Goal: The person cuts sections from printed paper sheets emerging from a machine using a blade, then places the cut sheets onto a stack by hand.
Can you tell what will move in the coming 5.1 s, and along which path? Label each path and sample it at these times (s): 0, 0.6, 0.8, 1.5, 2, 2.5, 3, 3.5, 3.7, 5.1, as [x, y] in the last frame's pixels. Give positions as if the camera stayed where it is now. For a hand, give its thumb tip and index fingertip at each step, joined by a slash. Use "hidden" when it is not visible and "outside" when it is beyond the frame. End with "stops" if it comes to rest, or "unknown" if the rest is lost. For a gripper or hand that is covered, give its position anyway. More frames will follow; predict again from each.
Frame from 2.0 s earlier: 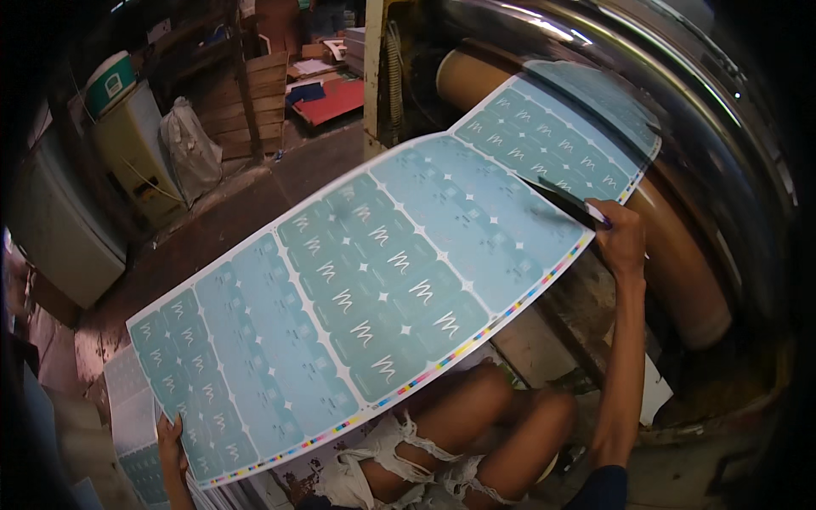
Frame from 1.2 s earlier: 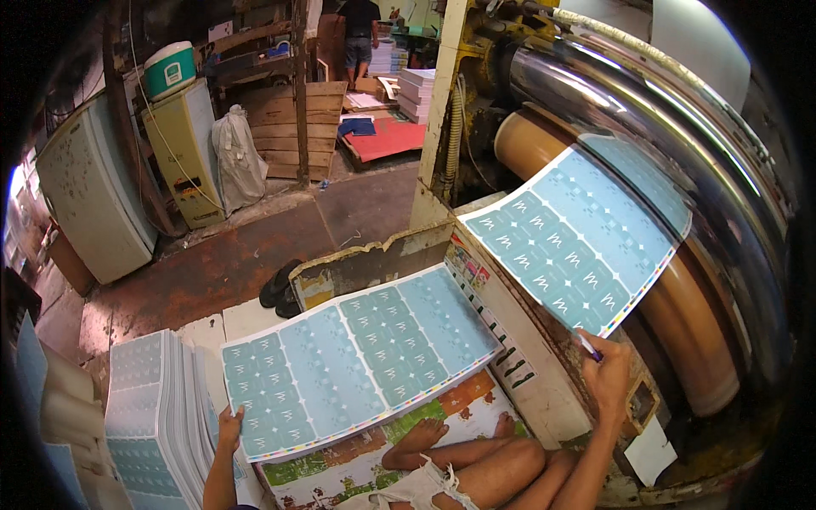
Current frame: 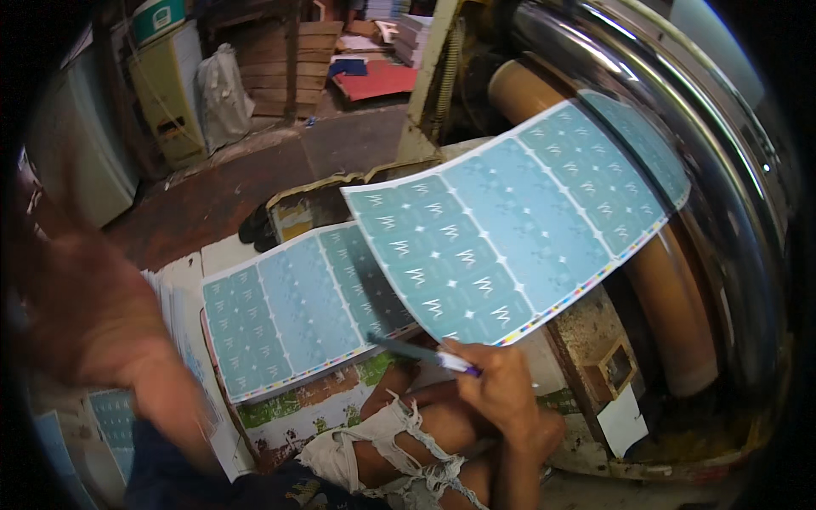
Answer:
purple-handled blade: [433, 356] [294, 382] [280, 392] [588, 273] [616, 275] [607, 261] [597, 267] [579, 291] [568, 303] [611, 197]
teal printed sheet: [516, 229] [474, 217] [461, 215] [406, 258] [388, 292] [375, 314] [326, 306] [351, 291] [349, 291] hidden
teal printed sheet: hidden hidden hidden [600, 137] [595, 159] [602, 176] [587, 176] [578, 188] [578, 192] [503, 169]
left hand: [255, 348]/[234, 317] [326, 357]/[345, 352] [266, 309]/[297, 297] [238, 350]/[235, 329] [230, 384]/[231, 372] [219, 384]/[221, 379] [194, 358]/[197, 357] [294, 346]/[275, 311] [375, 369]/[378, 323] [318, 240]/[326, 235]
right hand: [461, 366]/[449, 340] [352, 399]/[339, 334] [314, 395]/[302, 348] [579, 283]/[572, 276] [618, 273]/[617, 271] [627, 288]/[619, 250] [618, 294]/[605, 262] [589, 307]/[580, 287] [577, 312]/[568, 293] [602, 205]/[587, 200]

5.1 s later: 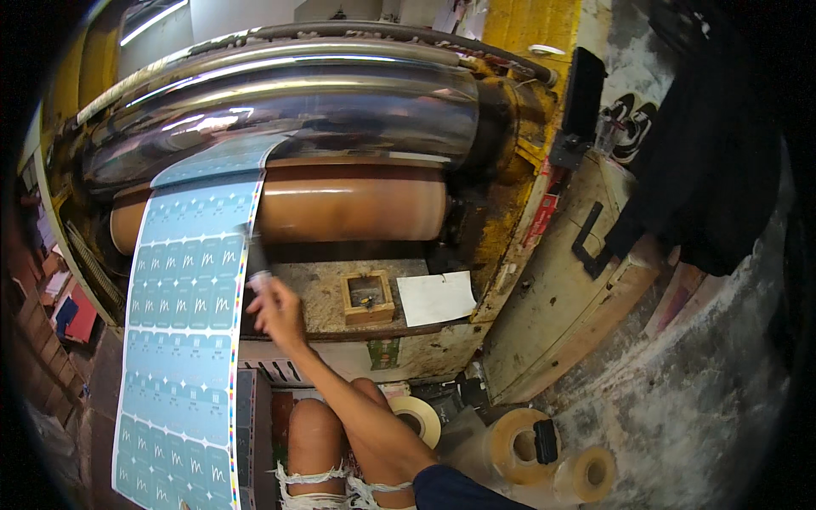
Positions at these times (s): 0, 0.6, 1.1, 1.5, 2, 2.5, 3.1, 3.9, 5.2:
purple-handled blade: [258, 270] [266, 285] [298, 283] [289, 343] [236, 363] [202, 378] [216, 464] hidden [635, 148]
teal printed sheet: [185, 338] [174, 373] [179, 406] [209, 484] [192, 456] outside outside outside hidden
teal printed sheet: hidden [202, 201] [215, 195] [207, 249] [176, 310] [176, 337] [177, 396] [181, 375] [193, 406]
left hand: outside/[185, 498] outside outside outside outside outside outside [181, 492]/[176, 478] outside
right hand: [256, 289]/[246, 294] [265, 292]/[263, 298] [297, 291]/[296, 286] [282, 344]/[276, 342] [245, 350]/[225, 339] [234, 375]/[212, 366] [258, 456]/[230, 449] [473, 290]/[474, 256] [618, 150]/[633, 127]

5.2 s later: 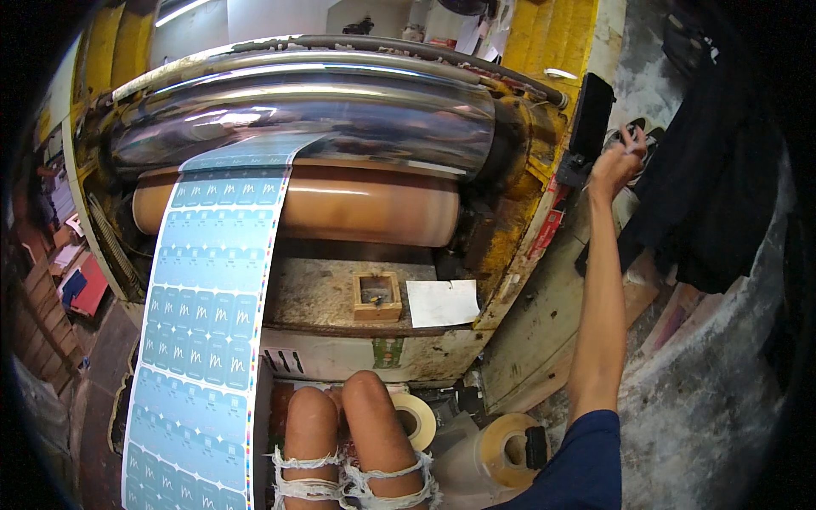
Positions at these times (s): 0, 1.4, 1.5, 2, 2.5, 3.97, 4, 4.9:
purple-handled blade: [627, 143] [318, 311] [315, 279] [231, 297] [218, 318] outside outside [320, 202]
teal printed sheet: [198, 363] [216, 471] [206, 452] [199, 451] [202, 449] outside outside hidden
teal printed sheet: [229, 191] [239, 206] [239, 214] [226, 216] [241, 219] [217, 319] [217, 317] [221, 364]
right hand: [612, 144]/[626, 125] [313, 296]/[307, 301] [311, 296]/[304, 282] [268, 294]/[252, 290] [255, 319]/[242, 316] outside/[262, 508] [272, 508]/[266, 500] [317, 223]/[317, 212]

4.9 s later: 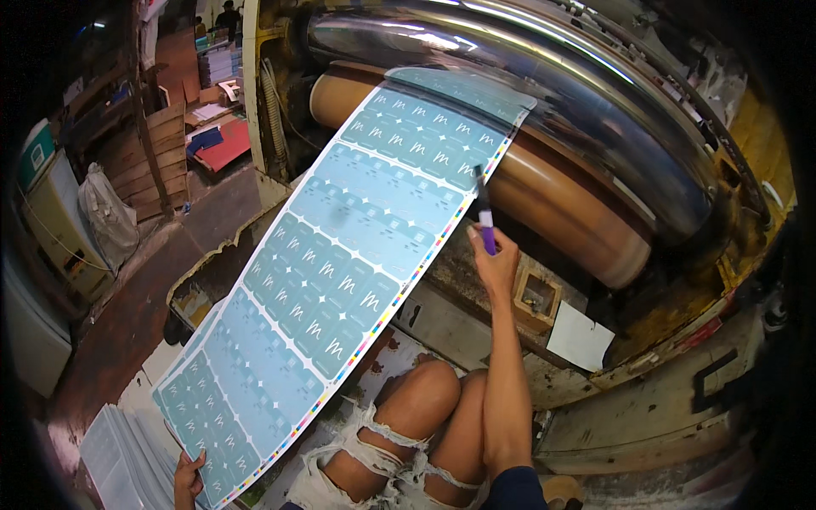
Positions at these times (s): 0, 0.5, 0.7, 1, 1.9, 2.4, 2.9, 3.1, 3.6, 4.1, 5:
purple-handled blade: [485, 214] [440, 226] [408, 259] [391, 269] [366, 332] [311, 347] [483, 258] [515, 240] [776, 269] [744, 336] [636, 448]
black smartphone: hidden hidden hidden hidden hidden hidden hidden hidden [768, 235] [772, 275] [613, 420]
teal printed sheet: [312, 312] [273, 338] [252, 389] [257, 369] [250, 381] [234, 379] stops
teal printed sheet: [427, 134] [428, 157] [403, 202] [393, 207] [379, 235] [361, 247] [345, 243] [344, 255] [323, 272] [281, 275] hidden
teal printed sheet: hidden hidden hidden hidden hidden hidden hidden hidden [421, 134] [409, 101] hidden
left hand: [205, 456]/[200, 441] [185, 467]/[183, 461] [175, 472]/[172, 467] [186, 459]/[184, 456] [268, 436]/[238, 408] [292, 341]/[299, 334] [261, 371]/[272, 370] [258, 384]/[269, 383] [236, 409]/[241, 409] [208, 411]/[221, 415] unknown
right hand: [473, 235]/[477, 222] [469, 251]/[456, 231] [439, 282]/[426, 262] [430, 291]/[413, 271] [371, 340]/[375, 332] [330, 359]/[334, 358] [483, 250]/[473, 250] [505, 244]/[501, 244] [746, 237]/[770, 273] [770, 292]/[781, 309] [621, 433]/[621, 455]

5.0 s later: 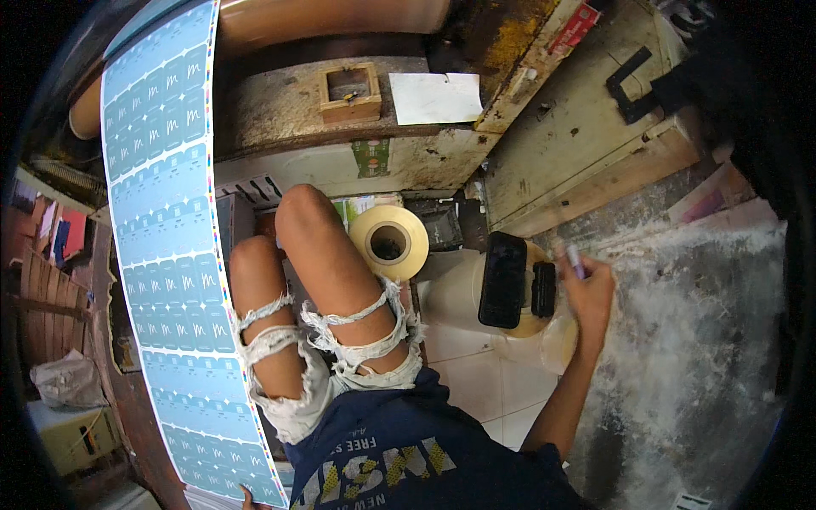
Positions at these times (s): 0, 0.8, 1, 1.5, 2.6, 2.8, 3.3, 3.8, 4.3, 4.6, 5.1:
purple-handled blade: [571, 259] [337, 219] [325, 165] [311, 132] [266, 404] [264, 402] [307, 425] [356, 180] [323, 189] [294, 157] [294, 201]
teal printed sheet: hidden [253, 381] [268, 377] [281, 401] [227, 413] [226, 406] [216, 410] hidden hidden hidden hidden
teal printed sheet: hidden [243, 90] [247, 91] [242, 78] [178, 258] [178, 242] [219, 231] [255, 348] [260, 370] [258, 378] [248, 371]
teal printed sheet: hidden hidden hidden hidden hidden hidden [236, 18] [255, 85] [239, 133] [226, 134] [234, 169]
right hand: [545, 253]/[560, 268] [332, 209]/[328, 216] [330, 182]/[323, 164] [342, 131]/[321, 125] [294, 383]/[257, 370] [289, 386]/[254, 374] [325, 396]/[302, 391] [352, 173]/[343, 174] [352, 180]/[329, 169] [324, 158]/[300, 152] [324, 203]/[302, 196]

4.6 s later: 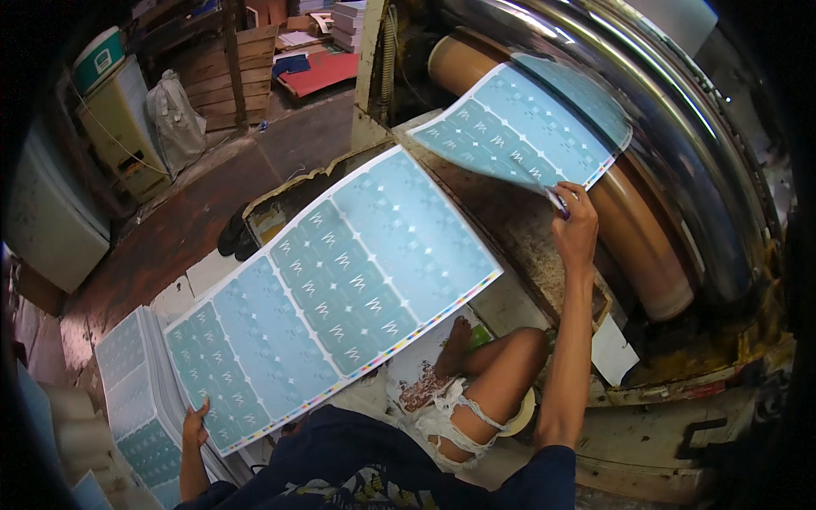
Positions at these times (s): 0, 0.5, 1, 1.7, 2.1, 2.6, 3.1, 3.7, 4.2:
purple-handled blade: [546, 191] [528, 213] [505, 255] [337, 328] [355, 325] [392, 327] [455, 329] [466, 265] [523, 274]
teal printed sheet: [319, 300] [329, 283] [337, 284] [283, 286] [283, 286] [283, 286] hidden hidden hidden
teal printed sheet: [523, 130] [517, 151] [508, 165] [440, 192] [402, 183] [379, 187] [342, 189] [311, 224] [328, 277]
teal printed sheet: hidden hidden hidden hidden hidden hidden [488, 77] [474, 93] [498, 128]
left hand: [207, 404]/[205, 395] [240, 351]/[236, 345] [287, 385]/[241, 342] [308, 270]/[329, 268] [286, 263]/[294, 261] [244, 280]/[255, 280] [205, 296]/[218, 302] [187, 338]/[196, 342] [182, 380]/[186, 375]
right hand: [559, 213]/[553, 192] [543, 235]/[536, 215] [521, 265]/[512, 246] [378, 341]/[372, 315] [353, 338]/[357, 330] [388, 344]/[394, 345] [445, 339]/[445, 346] [463, 288]/[459, 290] [530, 266]/[516, 268]

